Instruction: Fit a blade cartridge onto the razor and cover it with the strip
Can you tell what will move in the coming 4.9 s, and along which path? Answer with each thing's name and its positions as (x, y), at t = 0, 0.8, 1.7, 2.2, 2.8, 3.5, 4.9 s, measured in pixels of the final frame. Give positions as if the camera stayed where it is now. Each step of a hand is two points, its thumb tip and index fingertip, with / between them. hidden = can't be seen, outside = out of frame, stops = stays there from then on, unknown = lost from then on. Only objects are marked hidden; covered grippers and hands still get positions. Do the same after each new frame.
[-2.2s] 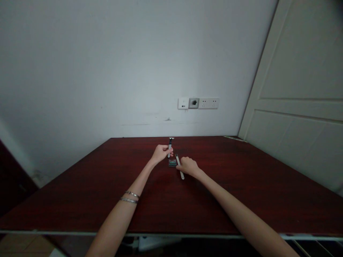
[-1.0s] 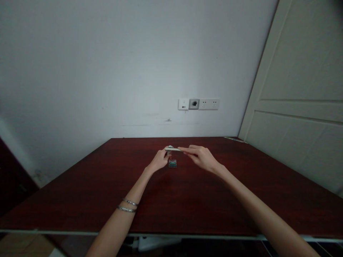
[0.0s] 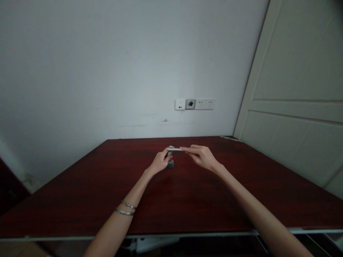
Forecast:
white toothbrush: (181, 149) (185, 142) (182, 149) stops

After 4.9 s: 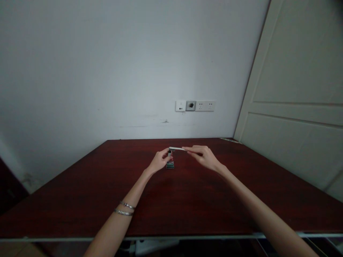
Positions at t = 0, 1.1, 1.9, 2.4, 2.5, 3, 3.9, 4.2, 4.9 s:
grey and black razor handle: (170, 153) (169, 152) (168, 152) (167, 151) (167, 151) (171, 155) (168, 159) (169, 160) (170, 161)
left hand: (172, 157)/(173, 155) (172, 156)/(172, 155) (173, 156)/(171, 155) (172, 154)/(171, 152) (172, 154)/(171, 152) (175, 155)/(174, 156) (173, 158)/(171, 160) (174, 159)/(172, 162) (174, 160)/(173, 163)

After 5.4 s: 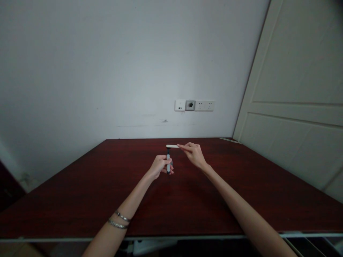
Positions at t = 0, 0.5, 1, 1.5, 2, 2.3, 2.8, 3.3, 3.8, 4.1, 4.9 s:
right hand: (183, 149)/(178, 144) (183, 149)/(178, 144) (184, 148)/(180, 143) (185, 149)/(181, 145) (183, 151)/(178, 146) (184, 151)/(178, 146) (184, 151)/(179, 145) (182, 150)/(178, 146) (182, 150)/(178, 146) (183, 151)/(178, 146) (181, 154)/(177, 156)

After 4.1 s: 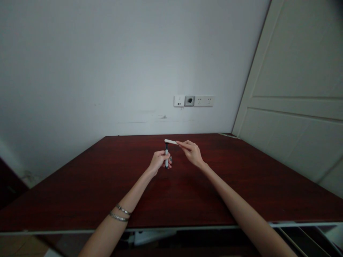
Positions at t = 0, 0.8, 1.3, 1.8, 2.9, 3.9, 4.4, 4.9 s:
white toothbrush: (177, 143) (177, 148) (177, 148) (179, 151) (181, 158) (180, 158) (182, 155) (179, 163)
right hand: (181, 146)/(177, 141) (179, 150)/(175, 151) (180, 150)/(178, 152) (179, 155)/(178, 159) (179, 160)/(178, 165) (180, 158)/(178, 163) (179, 158)/(178, 163) (177, 161)/(176, 166)

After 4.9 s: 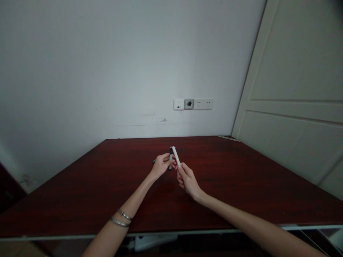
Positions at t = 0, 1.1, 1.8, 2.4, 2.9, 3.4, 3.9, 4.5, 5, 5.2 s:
white toothbrush: (180, 166) (176, 165) (174, 165) (184, 149) (182, 153) (184, 157) (185, 157) (181, 152) (178, 155) (178, 155)
right hand: (178, 164)/(177, 169) (175, 165)/(173, 169) (175, 167)/(170, 158) (186, 155)/(178, 149) (186, 155)/(178, 150) (188, 157)/(179, 153) (189, 156)/(181, 153) (183, 155)/(178, 148) (181, 158)/(177, 150) (181, 158)/(177, 150)

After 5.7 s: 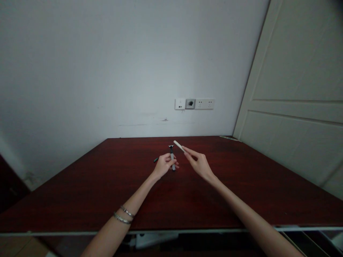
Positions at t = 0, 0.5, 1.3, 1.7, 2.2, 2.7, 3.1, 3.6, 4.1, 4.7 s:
grey and black razor handle: (172, 157) (167, 154) (169, 155) (169, 155) (168, 156) (168, 155) (168, 156) (170, 157) (169, 155) (168, 151)
white toothbrush: (183, 150) (182, 152) (182, 151) (181, 153) (181, 147) (181, 142) (182, 143) (183, 144) (185, 144) (183, 141)
left hand: (178, 160)/(175, 159) (174, 158)/(170, 159) (172, 159)/(171, 159) (173, 159)/(171, 158) (172, 154)/(171, 157) (172, 154)/(171, 157) (173, 155)/(172, 158) (174, 156)/(173, 159) (173, 155)/(173, 156) (172, 154)/(172, 151)
right hand: (185, 155)/(182, 148) (185, 157)/(180, 148) (185, 155)/(181, 147) (183, 156)/(179, 148) (181, 148)/(186, 156) (179, 142)/(186, 150) (181, 143)/(188, 150) (182, 143)/(189, 150) (186, 144)/(184, 145) (185, 146)/(179, 143)

